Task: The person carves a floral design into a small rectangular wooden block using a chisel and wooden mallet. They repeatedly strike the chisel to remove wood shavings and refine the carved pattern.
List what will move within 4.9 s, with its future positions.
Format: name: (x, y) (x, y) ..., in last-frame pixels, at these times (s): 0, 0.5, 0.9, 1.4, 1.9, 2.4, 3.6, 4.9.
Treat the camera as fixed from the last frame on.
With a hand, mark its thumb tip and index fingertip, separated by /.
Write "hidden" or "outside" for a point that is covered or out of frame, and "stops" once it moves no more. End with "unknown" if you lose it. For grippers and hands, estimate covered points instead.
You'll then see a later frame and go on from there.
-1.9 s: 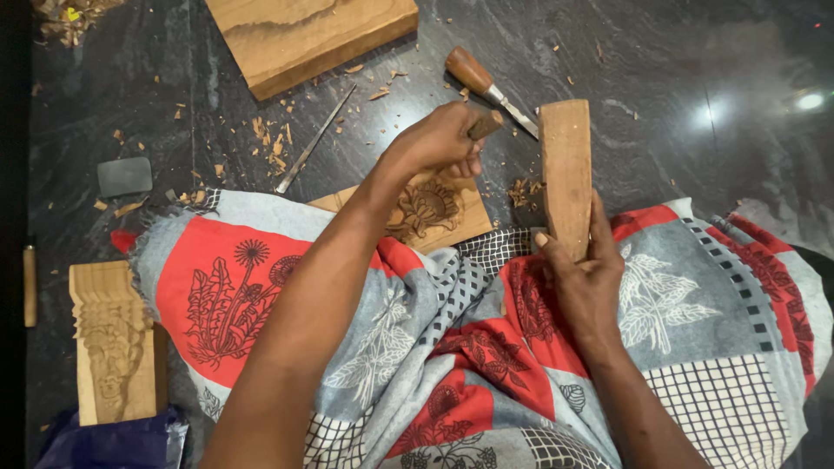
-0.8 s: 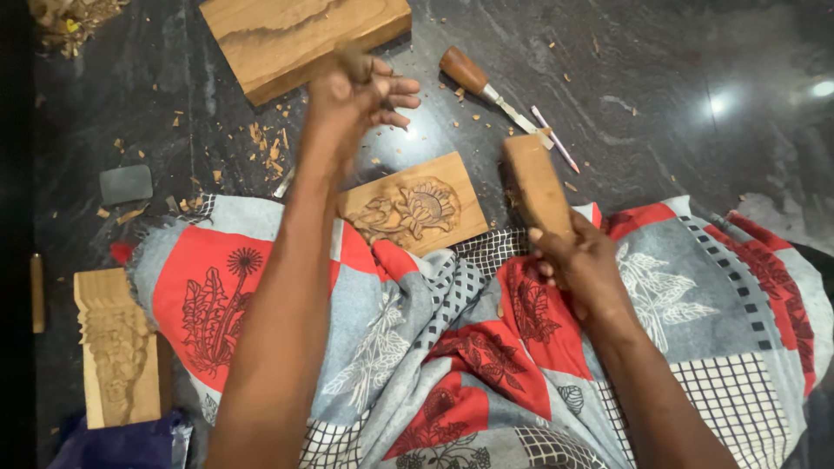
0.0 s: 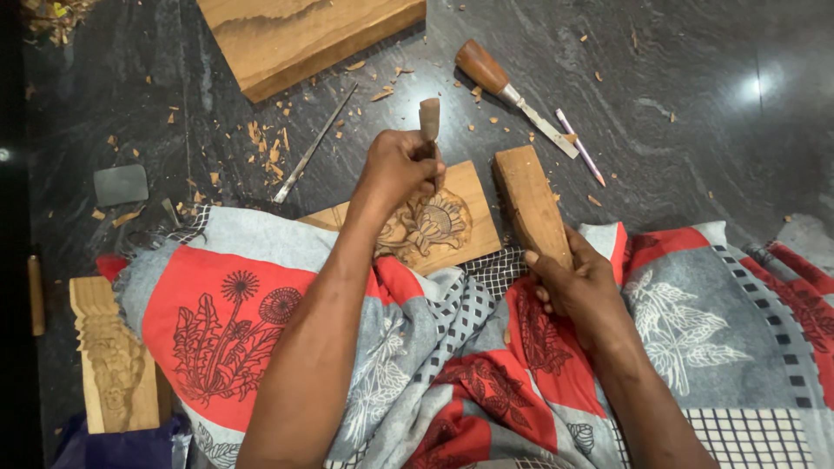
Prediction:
small wooden-handled carving chisel: (431, 141) (432, 141) (439, 138) (441, 137) (453, 149) (456, 144) (438, 126) (444, 123)
rectangular wooden mallet: (534, 211) (533, 212) (534, 213) (531, 213) (528, 218) (549, 86) (561, 180) (528, 188)
left hand: (442, 164)/(439, 165) (443, 156)/(449, 151) (450, 160)/(452, 159) (449, 155)/(456, 138) (457, 170)/(463, 156) (460, 171)/(468, 158) (450, 144)/(457, 128) (452, 136)/(459, 125)
right hand: (529, 255)/(540, 221) (528, 256)/(539, 221) (529, 258)/(538, 224) (525, 257)/(533, 232) (521, 260)/(528, 239) (555, 178)/(595, 91) (570, 234)/(597, 185) (527, 252)/(556, 226)

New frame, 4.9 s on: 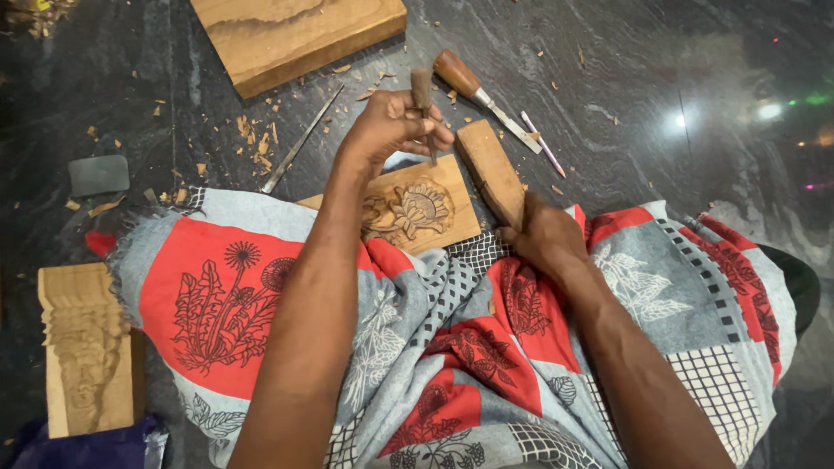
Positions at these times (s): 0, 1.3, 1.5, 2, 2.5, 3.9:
small wooden-handled carving chisel: (426, 113) (448, 140) (448, 140) (445, 136) (447, 138) (384, 105)
rectangular wooden mallet: (498, 177) (502, 85) (496, 91) (525, 66) (539, 50) (497, 181)
left hand: (434, 125)/(439, 117) (448, 165)/(457, 157) (448, 166)/(457, 156) (446, 160)/(453, 150) (448, 159)/(454, 151) (393, 106)/(394, 94)
right hand: (500, 234)/(524, 211) (556, 132)/(549, 56) (557, 122)/(539, 53) (563, 135)/(570, 58) (579, 120)/(589, 39) (505, 238)/(530, 208)

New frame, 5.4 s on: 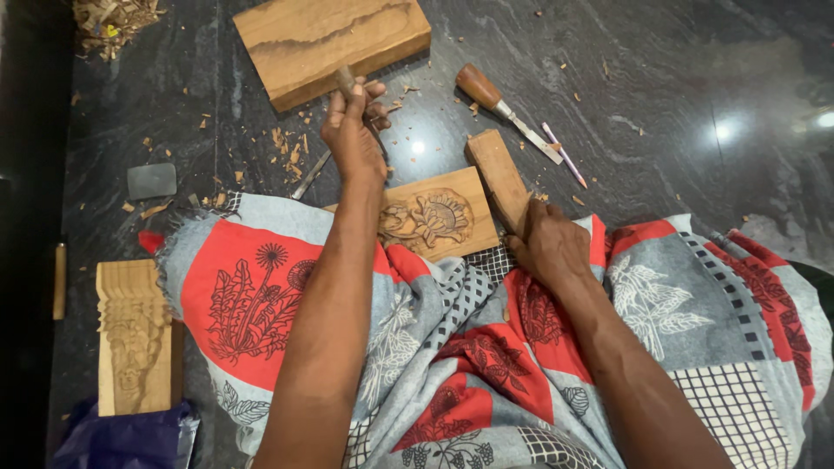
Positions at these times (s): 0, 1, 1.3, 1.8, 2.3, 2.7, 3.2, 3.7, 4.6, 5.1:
left hand: (357, 85)/(361, 77) (349, 76)/(367, 89) (352, 75)/(368, 88) (362, 79)/(369, 88) (351, 75)/(368, 88) (367, 80)/(366, 96) (361, 77)/(369, 87) stops

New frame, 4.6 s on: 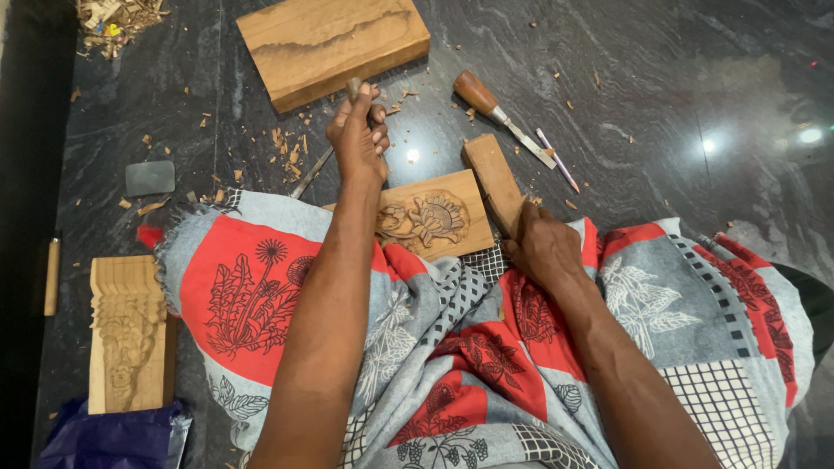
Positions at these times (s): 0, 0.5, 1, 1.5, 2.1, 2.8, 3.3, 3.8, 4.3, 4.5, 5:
small wooden-handled carving chisel: (364, 109) (366, 110) (369, 108) (390, 128) (390, 151) (384, 167) (398, 173) (400, 182) (397, 178) (398, 177) (429, 184)
rectangular wooden mallet: (496, 186) (498, 187) (497, 187) (497, 189) (499, 188) (497, 190) (496, 190) (497, 190) (496, 189) (496, 187) (496, 144)
left hand: (365, 85)/(373, 95) (368, 87)/(374, 95) (375, 90)/(377, 95) (397, 109)/(404, 108) (400, 148)/(396, 151) (400, 168)/(399, 169) (413, 174)/(411, 177) (415, 183)/(411, 187) (413, 177)/(411, 184) (413, 176)/(412, 182) (438, 178)/(426, 181)
right hand: (509, 244)/(527, 220) (509, 245)/(528, 221) (507, 246)/(528, 222) (507, 246)/(528, 223) (509, 244)/(527, 222) (510, 246)/(528, 220) (510, 245)/(526, 219) (508, 247)/(527, 221) (509, 246)/(527, 218) (507, 244)/(528, 214) (522, 224)/(547, 167)

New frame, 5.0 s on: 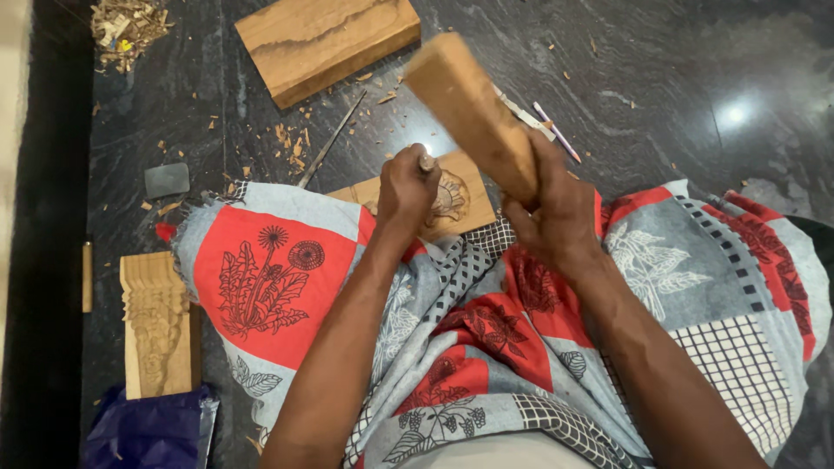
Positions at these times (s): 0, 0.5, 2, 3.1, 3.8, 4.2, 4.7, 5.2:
small wooden-handled carving chisel: (425, 168) (433, 179) (435, 180) (411, 149) (423, 150) (426, 150) (437, 154) (375, 139)
rectangular wooden mallet: (480, 120) (458, 164) (490, 139) (504, 145) (504, 143) (504, 140) (506, 114) (530, 142)
left hand: (433, 162)/(422, 165) (441, 172)/(437, 168) (440, 172)/(433, 168) (414, 158)/(410, 156) (424, 158)/(429, 143) (425, 160)/(430, 149) (436, 161)/(437, 147) (388, 143)/(381, 126)
right hand: (512, 198)/(531, 138) (496, 222)/(506, 154) (501, 211)/(546, 144) (510, 216)/(551, 147) (509, 214)/(550, 145) (509, 213)/(551, 143) (513, 194)/(553, 122) (520, 209)/(563, 141)

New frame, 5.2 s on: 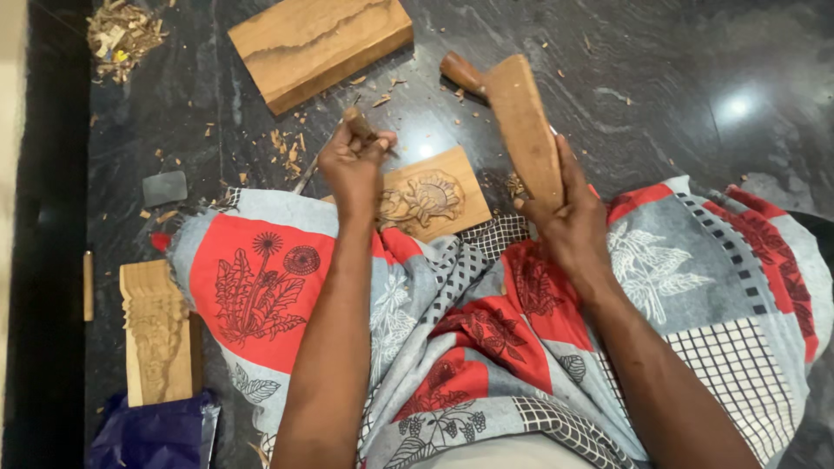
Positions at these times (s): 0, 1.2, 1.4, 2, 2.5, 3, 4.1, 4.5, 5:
small wooden-handled carving chisel: (370, 135) (381, 158) (385, 157) (388, 163) (410, 169) (397, 162) (354, 116) (362, 119) (350, 119)
rectangular wooden mallet: (528, 135) (510, 184) (511, 182) (534, 109) (476, 136) (493, 126) (507, 176) (499, 179) (498, 180)
left hand: (383, 139)/(375, 122) (401, 150)/(393, 153) (407, 152)/(396, 160) (411, 157)/(399, 166) (420, 161)/(414, 163) (412, 160)/(410, 161) (369, 117)/(363, 113) (373, 117)/(373, 115) (357, 112)/(350, 106)
right hand: (518, 205)/(561, 134) (503, 216)/(511, 211) (501, 213)/(509, 206) (514, 190)/(574, 128) (485, 201)/(517, 143) (500, 199)/(543, 140) (503, 220)/(519, 212) (501, 229)/(523, 210) (501, 237)/(526, 217)

